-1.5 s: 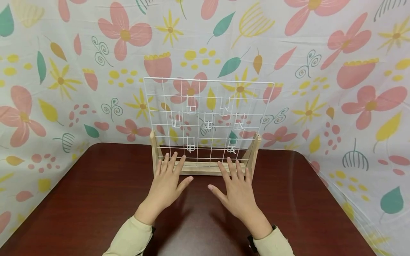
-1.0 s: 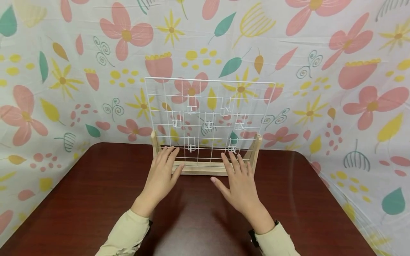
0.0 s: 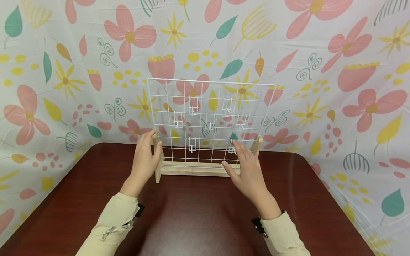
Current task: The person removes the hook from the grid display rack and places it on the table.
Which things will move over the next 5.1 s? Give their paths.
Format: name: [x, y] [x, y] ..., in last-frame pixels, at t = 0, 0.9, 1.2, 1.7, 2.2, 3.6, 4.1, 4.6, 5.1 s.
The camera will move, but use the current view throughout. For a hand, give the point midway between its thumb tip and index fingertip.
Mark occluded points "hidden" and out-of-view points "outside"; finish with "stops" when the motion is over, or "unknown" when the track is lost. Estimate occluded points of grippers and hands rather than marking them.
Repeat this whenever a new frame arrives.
right hand: [235, 152] [244, 148] [243, 148] [241, 149] [241, 150] [240, 151] [240, 150] [240, 149] [240, 146]

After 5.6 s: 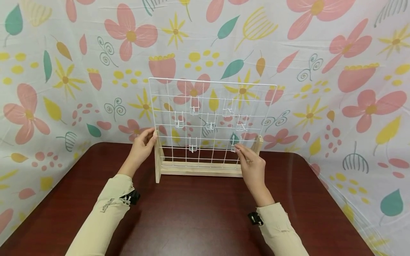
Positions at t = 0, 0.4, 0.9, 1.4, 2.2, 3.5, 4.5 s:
white metal hook: [235, 144] [239, 147] [243, 150] [244, 156] [243, 163] [244, 177] [241, 188]
right hand: [242, 148] [246, 151] [250, 157] [252, 164] [253, 172] [255, 186] [252, 196]

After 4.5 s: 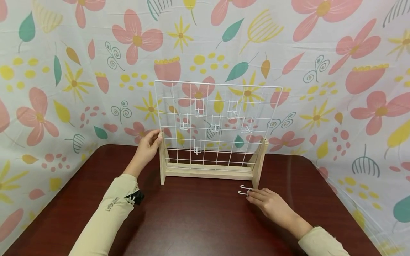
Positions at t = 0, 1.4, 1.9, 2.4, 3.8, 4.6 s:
right hand: [257, 199] [251, 208] [248, 206] [246, 201] [254, 158] [255, 136]

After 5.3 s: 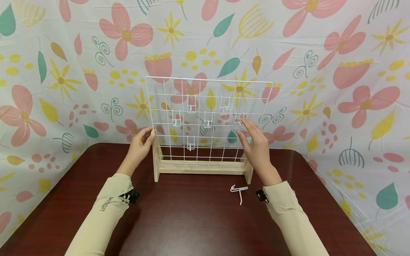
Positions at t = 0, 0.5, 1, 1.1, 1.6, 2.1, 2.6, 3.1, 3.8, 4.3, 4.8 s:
white metal hook: [239, 122] [240, 120] [239, 119] [239, 119] [240, 118] [239, 117] [240, 118] [242, 127] [236, 138] [230, 147] [226, 155]
right hand: [246, 126] [247, 124] [246, 125] [245, 124] [245, 123] [245, 121] [246, 124] [248, 133] [243, 147] [238, 154] [234, 164]

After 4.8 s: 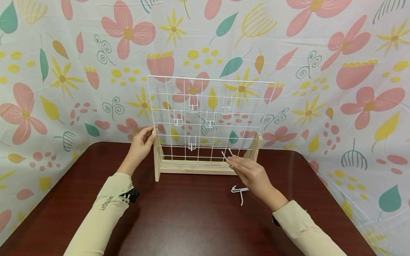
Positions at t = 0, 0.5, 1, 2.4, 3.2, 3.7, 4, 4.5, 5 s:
white metal hook: [227, 155] [225, 162] [222, 169] [216, 181] [216, 187] [216, 188] [215, 189] [217, 191] [217, 191]
right hand: [236, 164] [233, 171] [231, 178] [225, 192] [224, 197] [223, 200] [222, 203] stops

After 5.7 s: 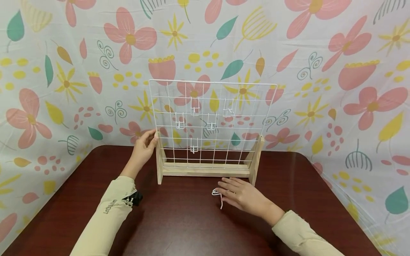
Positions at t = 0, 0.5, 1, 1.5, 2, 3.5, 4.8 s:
right hand: [226, 194] [232, 175] [236, 163] [238, 150] [239, 136] [236, 109] [234, 109]

